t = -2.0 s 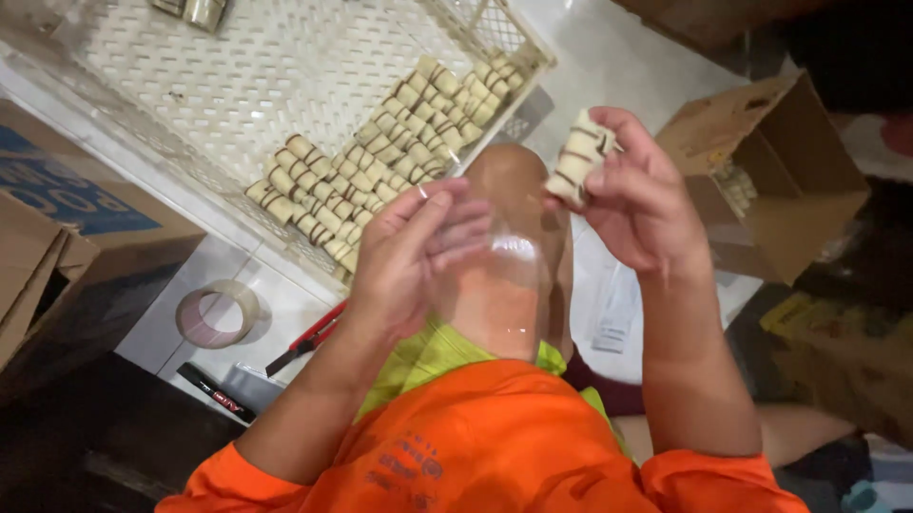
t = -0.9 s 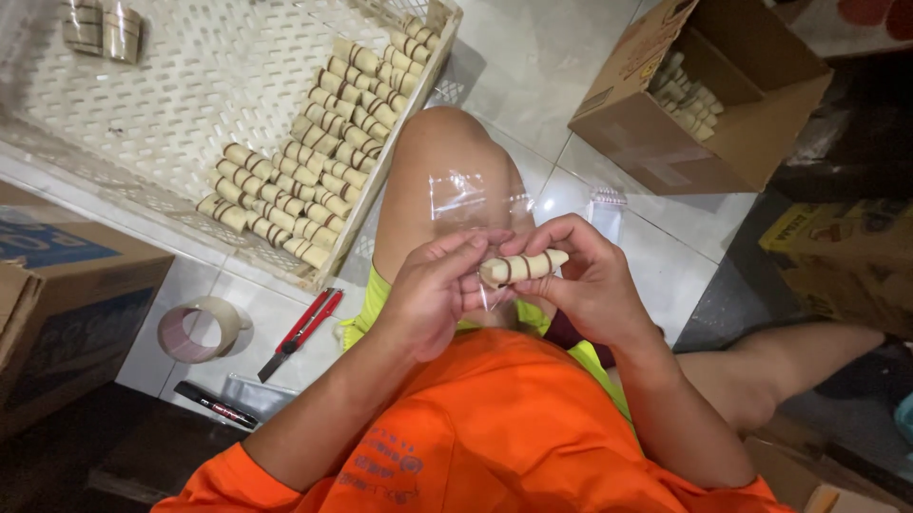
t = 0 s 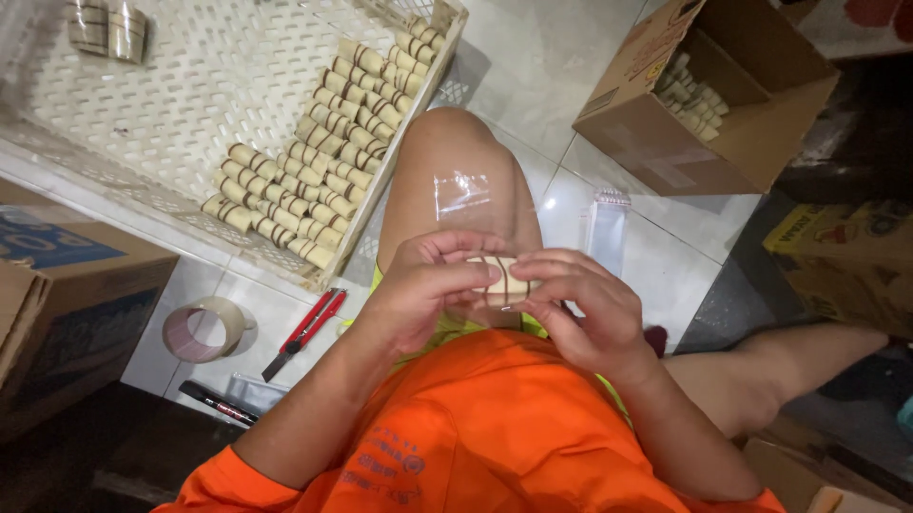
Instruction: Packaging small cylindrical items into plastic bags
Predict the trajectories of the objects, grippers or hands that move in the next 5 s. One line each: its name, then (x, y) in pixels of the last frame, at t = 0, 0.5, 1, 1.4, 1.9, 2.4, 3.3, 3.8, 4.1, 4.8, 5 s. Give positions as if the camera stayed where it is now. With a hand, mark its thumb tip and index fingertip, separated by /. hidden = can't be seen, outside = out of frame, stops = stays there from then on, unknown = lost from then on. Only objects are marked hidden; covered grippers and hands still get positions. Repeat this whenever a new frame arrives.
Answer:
cream roll with brown stripes: (502, 281) (496, 274) (490, 269) (485, 277) (470, 265) (473, 259) (455, 249) (464, 246) (462, 239) (433, 238) (428, 232)
clear plastic wrapper: (502, 281) (496, 274) (492, 269) (489, 270) (474, 260) (476, 253) (457, 243) (466, 241) (462, 236) (433, 236) (428, 232)
left hand: (501, 271)/(501, 244) (512, 292)/(505, 260) (505, 284)/(496, 255) (490, 274)/(489, 248) (482, 257)/(483, 237) (488, 286)/(486, 243) (459, 243)/(463, 232) (457, 239)/(462, 230) (461, 234)/(465, 226) (438, 227)/(443, 240) (436, 236)/(423, 205)
right hand: (508, 302)/(527, 300) (507, 287)/(536, 255) (503, 280)/(508, 261) (507, 259)/(520, 249) (493, 271)/(496, 263) (488, 266)/(514, 201) (471, 230)/(480, 185) (480, 254)/(500, 236) (472, 256)/(468, 254) (450, 259)/(451, 175) (447, 248)/(454, 158)

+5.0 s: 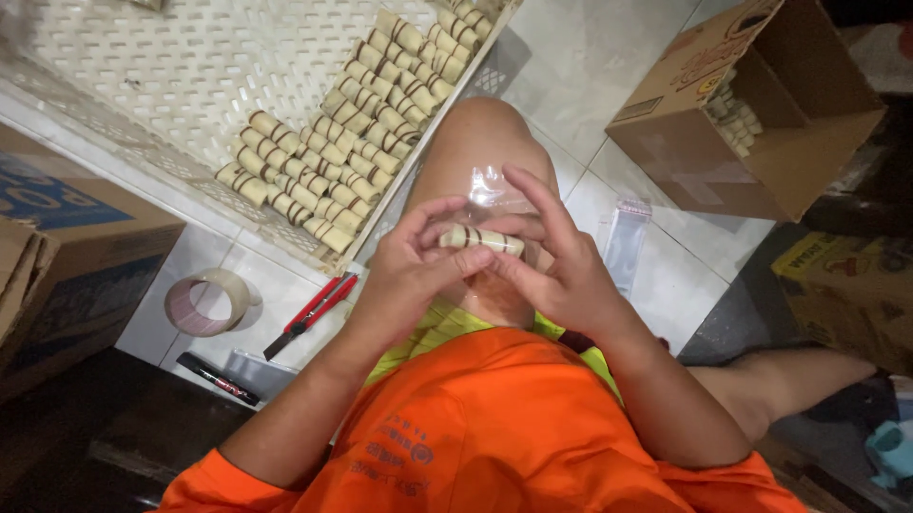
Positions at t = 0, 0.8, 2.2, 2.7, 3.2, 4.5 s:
cream roll with brown stripes: (481, 241) hidden hidden hidden outside outside
cream roll with brown stripes: hidden hidden hidden (433, 1) (624, 188) (621, 306)
clear plastic wrapper: (481, 241) hidden hidden hidden outside outside
clear plastic wrapper: (498, 192) (505, 258) (484, 252) (470, 292) (453, 297) (556, 273)
left hand: (487, 245)/(467, 207) (489, 270)/(442, 197) (476, 256)/(467, 254) (459, 273)/(436, 230) (463, 279)/(463, 242) (568, 274)/(584, 264)
right hand: (491, 256)/(514, 164) (519, 269)/(541, 248) (392, 32)/outside (436, 13)/outside (643, 197)/(619, 140) (617, 315)/(646, 294)

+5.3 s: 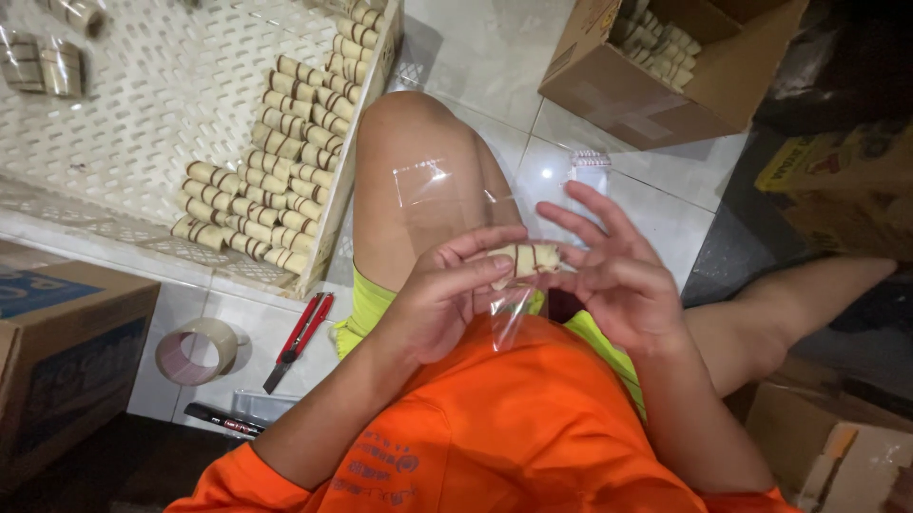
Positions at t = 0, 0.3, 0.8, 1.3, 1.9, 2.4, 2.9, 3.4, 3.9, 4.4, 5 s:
cream roll with brown stripes: (522, 261) (510, 262) (514, 274) (505, 272) (509, 275) (492, 268) (493, 262) (491, 261) (491, 265) (481, 246) (152, 95)
clear plastic wrapper: (509, 278) (514, 278) (514, 275) (505, 272) (509, 272) (496, 260) (496, 257) (493, 255) (493, 258) (480, 242) (154, 86)
left hand: (515, 261)/(526, 228) (507, 266)/(511, 231) (514, 273)/(518, 245) (518, 280)/(516, 256) (522, 276)/(513, 246) (495, 257)/(489, 236) (491, 254)/(486, 232) (478, 253)/(475, 235) (480, 256)/(474, 235) (468, 260)/(456, 223) (75, 172)/(165, 125)
right hand: (586, 287)/(580, 185) (566, 273)/(585, 237) (520, 295)/(539, 298) (524, 285)/(549, 276) (518, 269)/(524, 250) (538, 254)/(526, 232) (518, 257)/(524, 215) (486, 278)/(501, 276) (481, 264)/(484, 249) (464, 257)/(461, 142) (448, 198)/(469, 171)

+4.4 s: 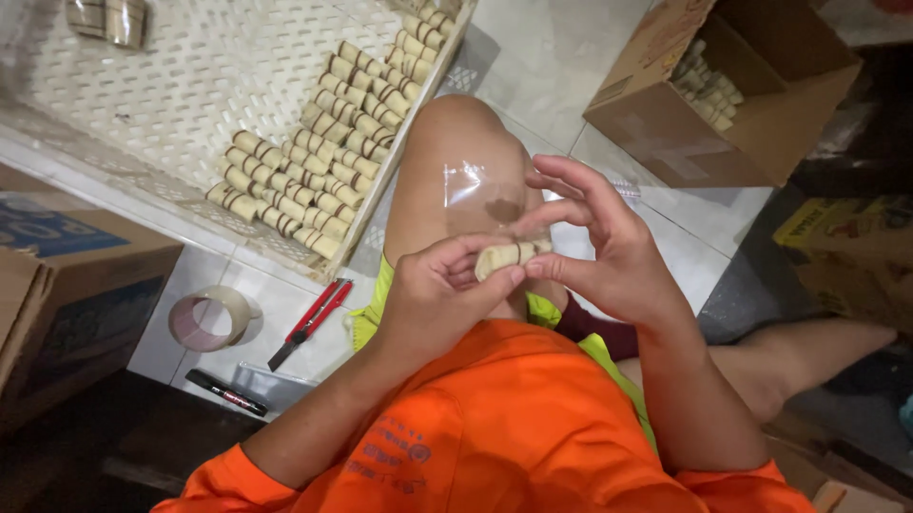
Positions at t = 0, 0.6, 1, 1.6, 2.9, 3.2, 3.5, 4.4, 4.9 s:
cream roll with brown stripes: (512, 258) (216, 61) (204, 53) (187, 41) stops
cream roll with brown stripes: hidden hidden hidden hidden (666, 279) (692, 311) (706, 321) (655, 321) (649, 328)
clear plastic wrapper: (512, 254) (220, 53) (206, 48) (187, 41) stops
clear plastic wrapper: (474, 195) (474, 195) (466, 243) hidden (577, 243) (607, 280) (619, 295) (626, 322) (627, 328)
left hand: (526, 272)/(516, 234) (177, 130)/(268, 98) (448, 230)/(407, 184) (246, 150)/(260, 142) (570, 243)/(573, 223) (607, 257)/(617, 251) (623, 270)/(634, 264) (628, 286)/(643, 285) (636, 293)/(647, 290)
right hand: (522, 269)/(542, 158) (503, 208)/(528, 185) (472, 222)/(487, 217) (352, 50)/(341, 32) (662, 285)/(641, 255) (692, 311)/(686, 279) (711, 333)/(714, 300) (652, 336)/(678, 323) (638, 340)/(664, 328)

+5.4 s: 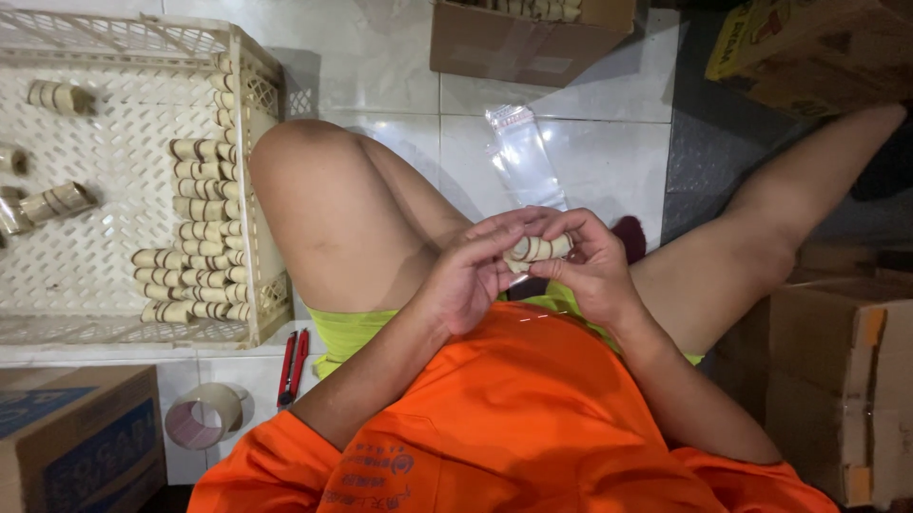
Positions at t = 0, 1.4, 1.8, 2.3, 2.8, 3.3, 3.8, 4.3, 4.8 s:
cream roll with brown stripes: (539, 249) (531, 231) (537, 240) (535, 219) (536, 210) (568, 204) (542, 196) (283, 249) (63, 294)
clear plastic wrapper: (534, 268) (534, 231) (540, 234) (543, 212) (540, 204) (575, 198) (543, 193) (284, 248) (63, 294)
left hand: (523, 229)/(537, 212) (540, 255)/(532, 236) (531, 259)/(529, 234) (521, 245)/(519, 228) (527, 238)/(525, 226) (549, 273)/(544, 235) (509, 236)/(499, 222) (1, 245)/(23, 227) (449, 198)/(423, 160)
right hand: (530, 270)/(551, 234) (540, 251)/(545, 236) (531, 248)/(539, 234) (546, 244)/(574, 252) (529, 255)/(537, 248) (542, 257)/(572, 178) (519, 243)/(521, 211) (548, 186)/(569, 170) (539, 188)/(557, 167)

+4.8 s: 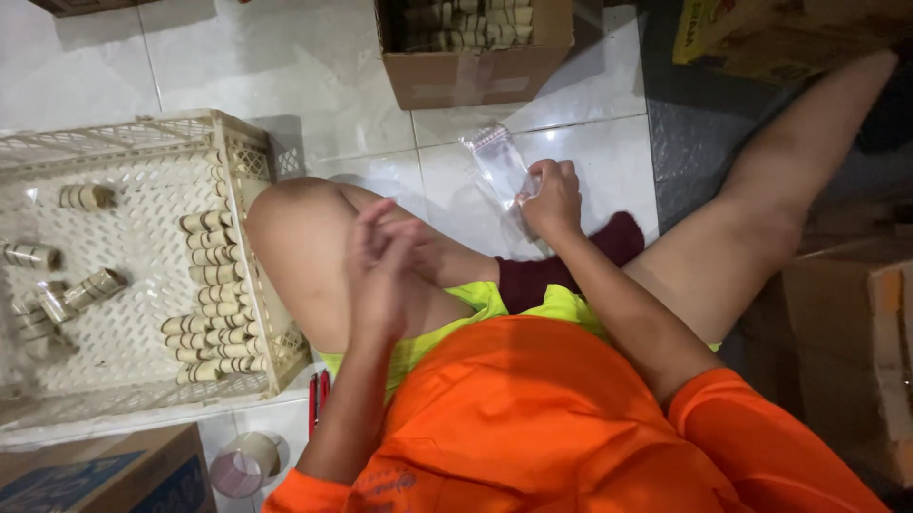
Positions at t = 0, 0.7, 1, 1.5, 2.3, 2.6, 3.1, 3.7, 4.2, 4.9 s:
clear plastic bag with red seal strip: (508, 182) (515, 180) (530, 186) (534, 216) (527, 222) (529, 232) (543, 266) (562, 250) (573, 244) (584, 235)
left hand: (415, 233)/(387, 201) (486, 212)/(458, 189) (511, 201)/(477, 180) (523, 206)/(519, 185) (534, 231)/(513, 186) (531, 232)/(523, 209) (547, 253)/(555, 231) (542, 262)/(545, 218) (556, 267)/(569, 221) (564, 265)/(573, 211)
right hand: (521, 200)/(534, 177) (533, 185)/(535, 173) (557, 189)/(558, 179) (561, 215)/(554, 208) (567, 231)/(563, 206) (555, 231)/(583, 185) (554, 228)/(550, 227) (616, 209)/(596, 203) (601, 195)/(593, 198) (585, 200)/(581, 201)

